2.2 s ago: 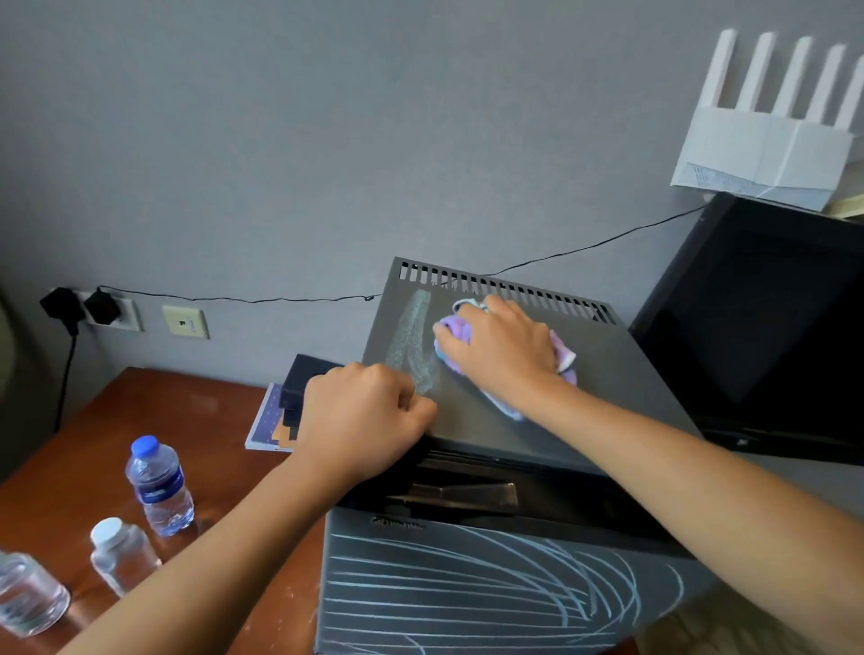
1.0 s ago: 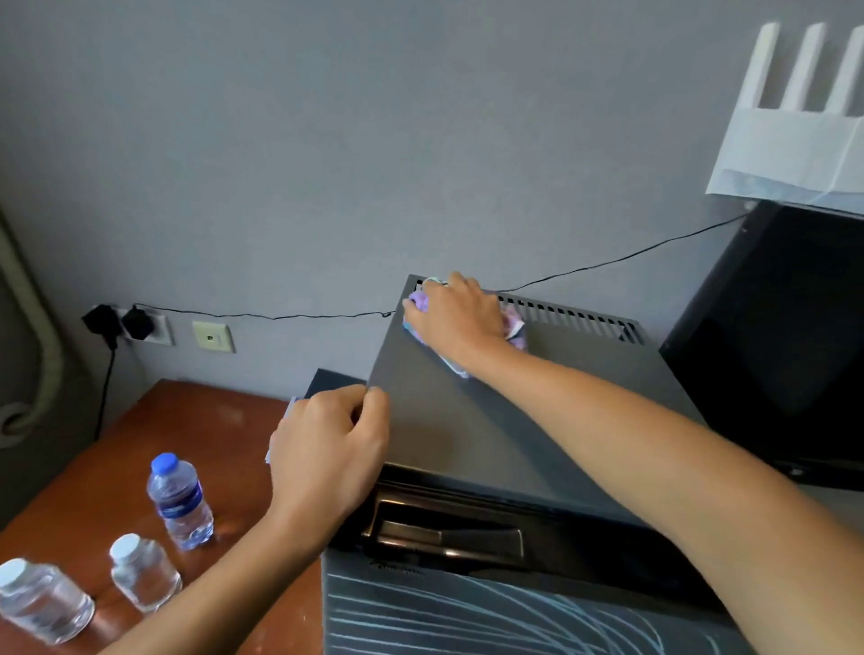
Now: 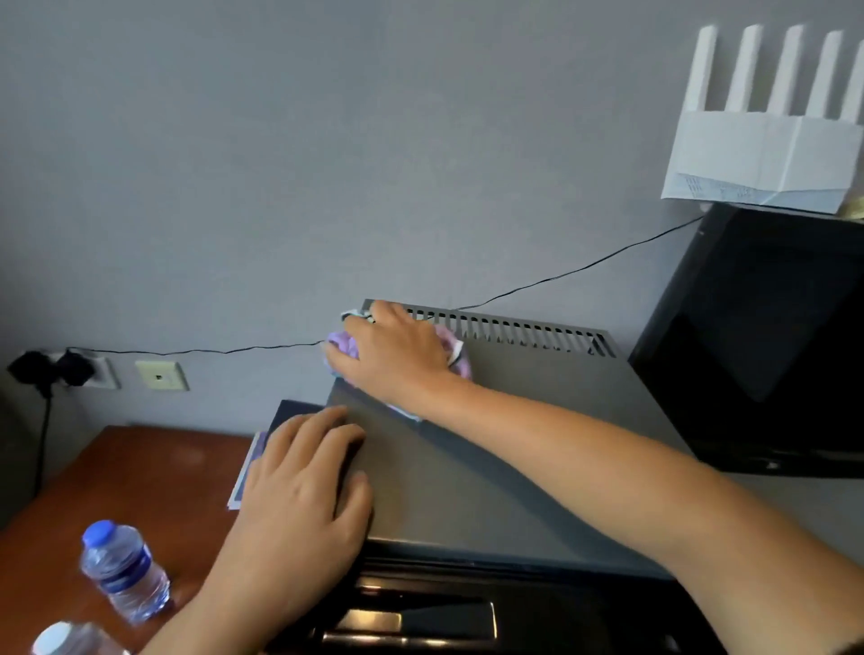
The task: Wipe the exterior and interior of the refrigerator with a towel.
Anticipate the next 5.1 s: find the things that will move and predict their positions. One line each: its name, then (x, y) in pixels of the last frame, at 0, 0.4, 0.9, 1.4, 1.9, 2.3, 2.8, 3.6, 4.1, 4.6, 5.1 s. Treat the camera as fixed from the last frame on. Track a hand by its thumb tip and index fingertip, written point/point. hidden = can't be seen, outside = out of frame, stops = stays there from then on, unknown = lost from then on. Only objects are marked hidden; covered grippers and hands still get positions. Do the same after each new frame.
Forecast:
purple towel: (400, 361) (577, 340) (455, 519) (592, 562) (472, 580) (453, 585) (614, 620) outside outside outside (440, 646)
left hand: (356, 478)/(364, 451) (373, 455)/(380, 406) (299, 420)/(350, 398) (316, 422)/(353, 413) (314, 426)/(351, 410) (294, 423)/(344, 411) (417, 527)/(438, 468) (649, 539)/(611, 467) (579, 480)/(559, 488) (260, 569)/(276, 489) (318, 476)/(339, 426)
right hand: (333, 345)/(359, 346) (540, 319)/(556, 324) (369, 524)/(416, 500) (518, 571)/(546, 519) (412, 571)/(435, 515) (392, 546)/(406, 524) (550, 576)/(560, 555) outside/(790, 631) outside/(733, 602) outside/(478, 589) outside/(388, 551)

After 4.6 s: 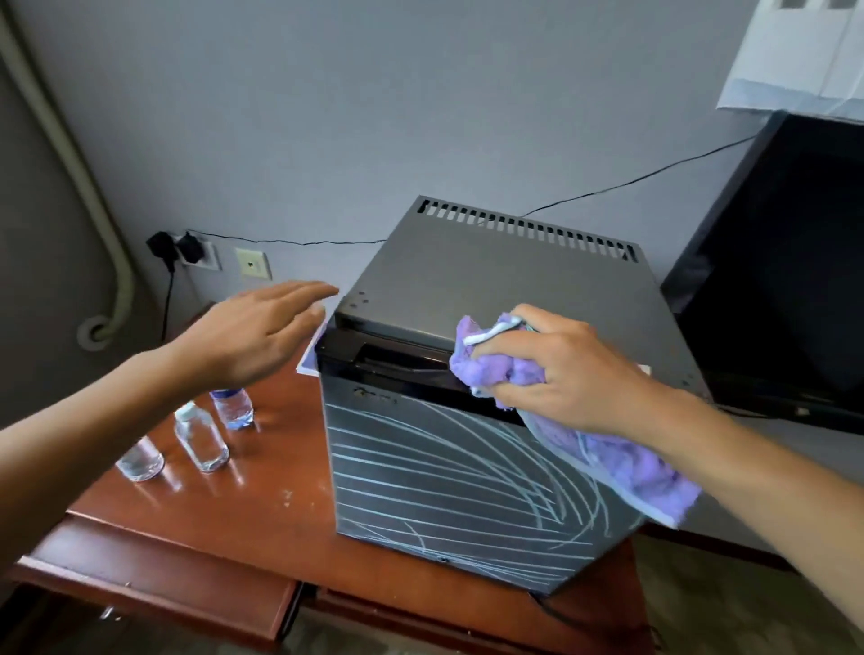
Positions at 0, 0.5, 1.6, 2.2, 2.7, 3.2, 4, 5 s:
purple towel: (567, 412) (433, 375) (731, 400) (650, 296) (712, 385) (673, 312) (677, 460) (703, 443)
left hand: (324, 307)/(336, 287) (365, 269)/(383, 247) (688, 304)/(662, 279) (674, 294)/(661, 274) (678, 291)/(659, 277) (665, 285)/(649, 272) (684, 316)/(658, 279) (681, 331)/(669, 280)
right hand: (487, 383)/(465, 354) (404, 396)/(406, 319) (741, 380)/(749, 346) (653, 257)/(633, 263) (707, 379)/(696, 369) (694, 284)/(662, 290) (690, 441)/(656, 430) (709, 400)/(675, 398)

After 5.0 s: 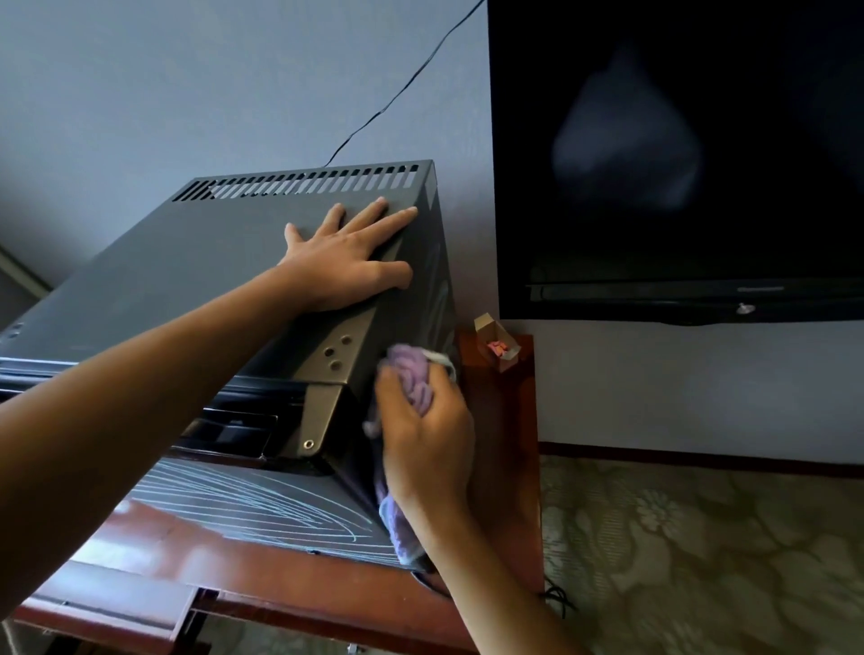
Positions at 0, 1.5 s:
purple towel: (405, 419) (437, 429)
right hand: (389, 366)/(390, 363) (435, 380)/(432, 381)

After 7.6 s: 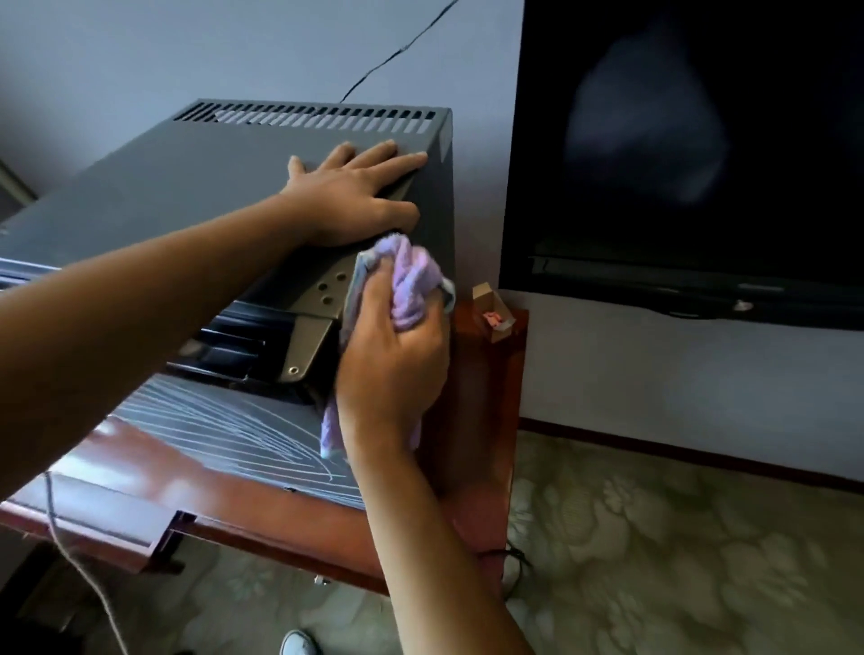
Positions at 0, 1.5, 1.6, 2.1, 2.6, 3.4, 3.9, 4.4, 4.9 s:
purple towel: (391, 317) (175, 643) (181, 651) (222, 514) outside (284, 498) (292, 627) outside outside
gray mini fridge door: (229, 419) (17, 478) outside outside outside outside outside outside outside
left hand: (415, 216)/(426, 154) (30, 288)/(89, 237) (6, 302)/(75, 255) outside/(16, 372) outside/(5, 399) outside/(0, 383) outside/(5, 381) outside outside
right hand: (371, 266)/(383, 270) (199, 551)/(229, 555) (198, 562)/(233, 567) (221, 442)/(252, 451) outside (300, 443)/(323, 449) (312, 541)/(336, 562) outside (96, 624)/(127, 603)

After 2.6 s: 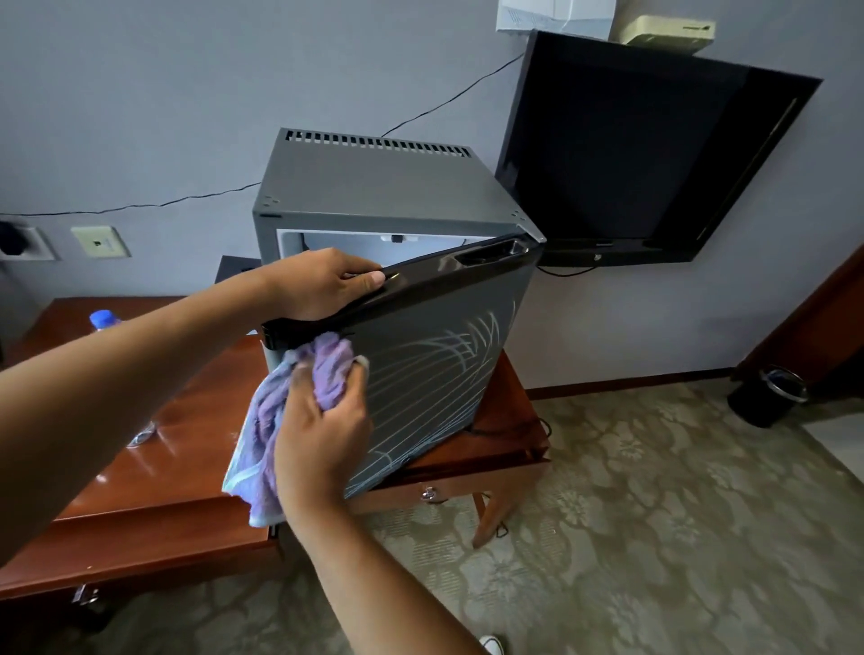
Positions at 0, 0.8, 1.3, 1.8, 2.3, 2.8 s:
purple towel: (286, 419) (508, 333) (485, 459) (367, 386) (331, 604) (292, 367)
left hand: (382, 275)/(386, 280) (378, 273)/(385, 270) (377, 271)/(383, 270) (357, 286)/(383, 271) stops
right hand: (301, 363)/(329, 353) (535, 282)/(536, 290) (483, 396)/(493, 412) (362, 349)/(383, 335) (321, 542)/(334, 522) (274, 367)/(318, 335)

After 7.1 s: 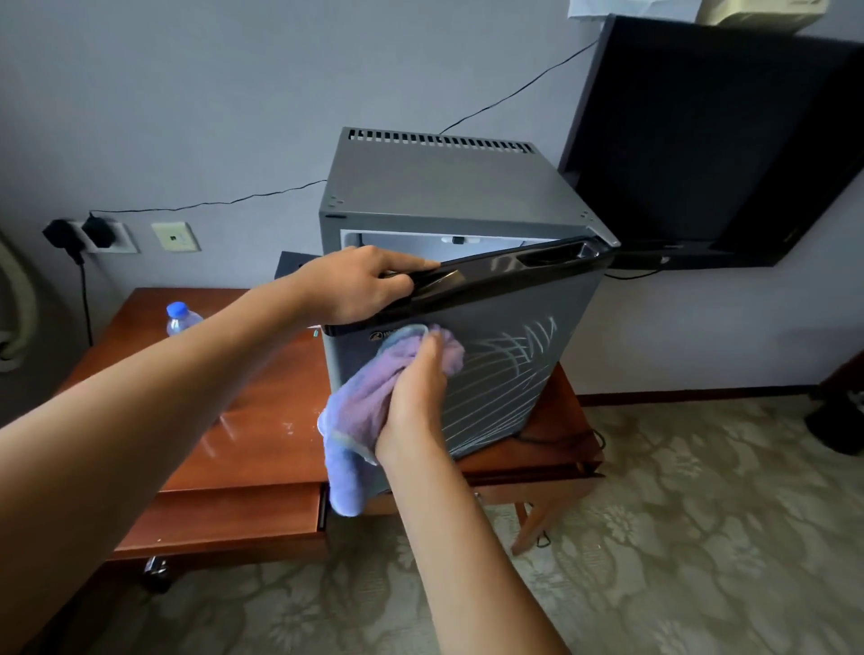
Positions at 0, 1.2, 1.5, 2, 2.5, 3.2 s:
purple towel: (375, 405) (497, 364) (443, 403) (493, 358) (476, 368) (576, 456)
gray mini fridge door: (462, 371) (473, 353) (476, 347) (479, 350) stops
left hand: (404, 275)/(438, 259) (447, 258)/(430, 271) (448, 252)/(428, 268) (450, 260)/(430, 271) (449, 255)/(429, 273) (457, 252)/(433, 265)
right hand: (426, 332)/(401, 340) (498, 332)/(517, 320) (431, 377)/(442, 341) (463, 341)/(486, 317) (477, 350)/(487, 319) (567, 397)/(574, 391)

